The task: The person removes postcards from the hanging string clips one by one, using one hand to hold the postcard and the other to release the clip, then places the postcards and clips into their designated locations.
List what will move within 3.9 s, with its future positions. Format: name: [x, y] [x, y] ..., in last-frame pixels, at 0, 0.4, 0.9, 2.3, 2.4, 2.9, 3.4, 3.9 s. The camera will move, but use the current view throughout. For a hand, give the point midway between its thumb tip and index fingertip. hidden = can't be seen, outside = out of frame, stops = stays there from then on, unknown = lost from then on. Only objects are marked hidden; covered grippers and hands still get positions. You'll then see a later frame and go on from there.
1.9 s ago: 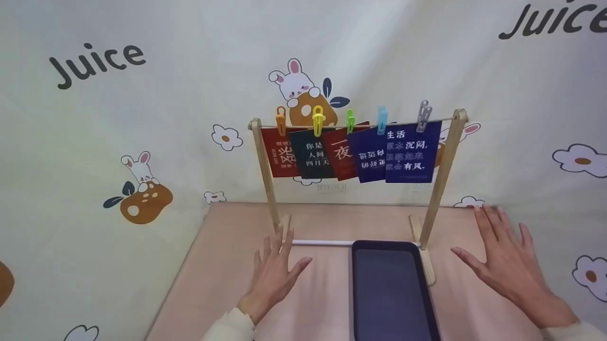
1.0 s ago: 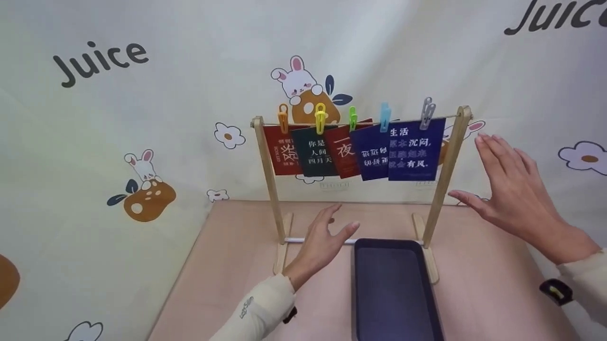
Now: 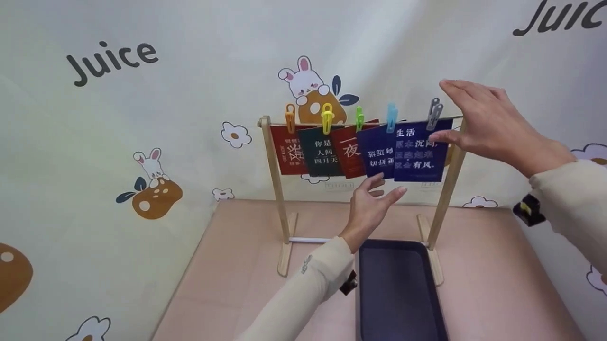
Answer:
blue postcard reading 生活原本沉闷: [421, 151] [421, 151] [423, 155] [420, 169] [418, 172] [404, 182] [388, 196] [371, 213]
gray clothespin: [433, 115] [433, 115] [434, 114] [444, 103] [445, 102] [431, 124] [413, 157] [400, 180]
left hand: [389, 183] [396, 177] [400, 182] [397, 197] [395, 199] [382, 208] [367, 222] [352, 239]
right hand: [432, 114] [424, 106] [423, 109] [442, 98] [443, 98] [433, 125] [414, 156] [400, 181]

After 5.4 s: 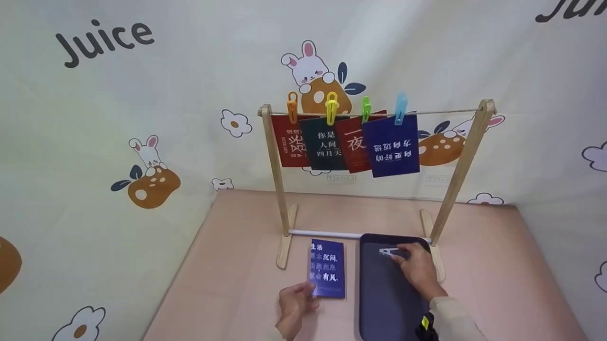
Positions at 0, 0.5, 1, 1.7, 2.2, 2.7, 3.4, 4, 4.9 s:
blue postcard reading 生活原本沉闷: [327, 269] [321, 275] [325, 276] [325, 276] [332, 282] stops
left hand: [309, 287] [305, 295] [304, 293] [304, 290] [319, 278] [329, 254] [347, 205] [363, 184] [372, 177]
right hand: [392, 256] [397, 264] [398, 265] [402, 258] [407, 251] [405, 227] [415, 163] [402, 114] [387, 94]

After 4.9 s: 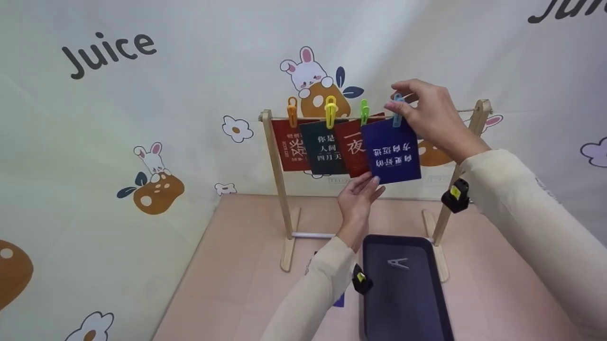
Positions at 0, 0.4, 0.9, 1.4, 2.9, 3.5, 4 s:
blue postcard reading 向更好的方向迈进: [392, 150] [393, 153] [393, 155] [397, 160] [343, 225] [328, 254] [323, 272]
light blue clothespin: [397, 111] [398, 113] [398, 115] [401, 102] [394, 174] [389, 212] [387, 243]
left hand: [372, 179] [373, 180] [373, 183] [376, 189] [322, 247] [308, 273] [303, 287]
right hand: [384, 97] [385, 99] [385, 101] [390, 85] [400, 174] [391, 216] [389, 247]

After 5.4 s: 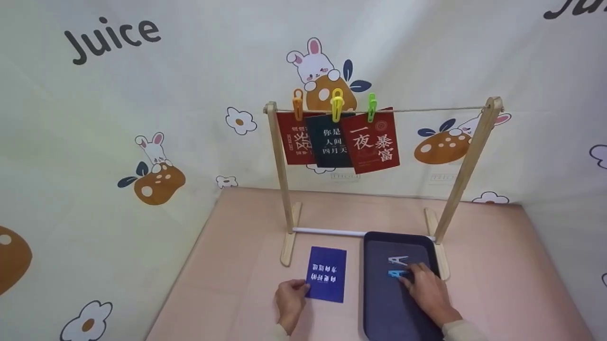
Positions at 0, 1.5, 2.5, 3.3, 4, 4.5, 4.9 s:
left hand: [303, 287] [306, 276] [334, 209] [346, 160] [356, 166] [358, 171] [360, 173]
right hand: [401, 278] [398, 273] [379, 211] [363, 116] [364, 98] [366, 103] [371, 97]

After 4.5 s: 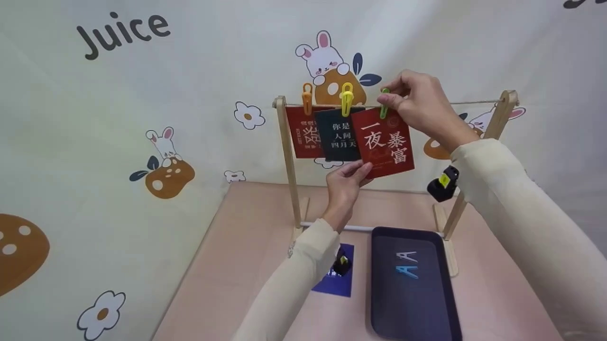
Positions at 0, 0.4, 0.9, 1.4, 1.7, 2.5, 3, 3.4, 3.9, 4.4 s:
red postcard reading 一夜暴富: [382, 142] [385, 145] [381, 155] [381, 159] [376, 171] [356, 205] [342, 229] [331, 247] [329, 272] [331, 272]
green clothespin: [384, 104] [387, 103] [400, 84] [409, 89] [410, 107] [400, 173] [393, 221] [403, 249] [407, 278] [405, 283]
left hand: [367, 165] [369, 167] [364, 179] [363, 184] [357, 194] [338, 226] [325, 246] [315, 264] [312, 285] [313, 283]
right hand: [376, 97] [382, 90] [399, 72] [410, 85] [412, 104] [401, 176] [397, 224] [406, 252] [409, 281] [410, 289]

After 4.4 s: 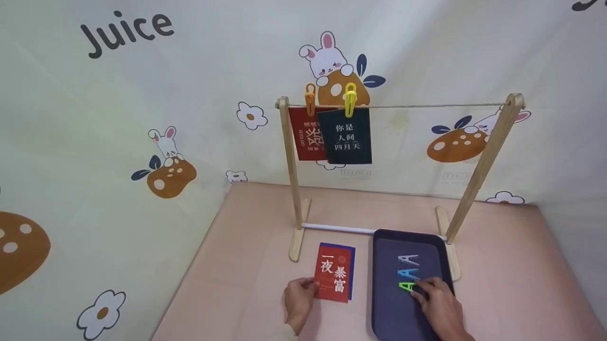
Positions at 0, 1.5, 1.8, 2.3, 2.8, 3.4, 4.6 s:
left hand: [313, 285] [314, 281] [313, 267] [310, 232] [324, 183] [323, 157] [335, 166]
right hand: [411, 292] [408, 282] [401, 270] [398, 227] [362, 168] [344, 102] [348, 99]

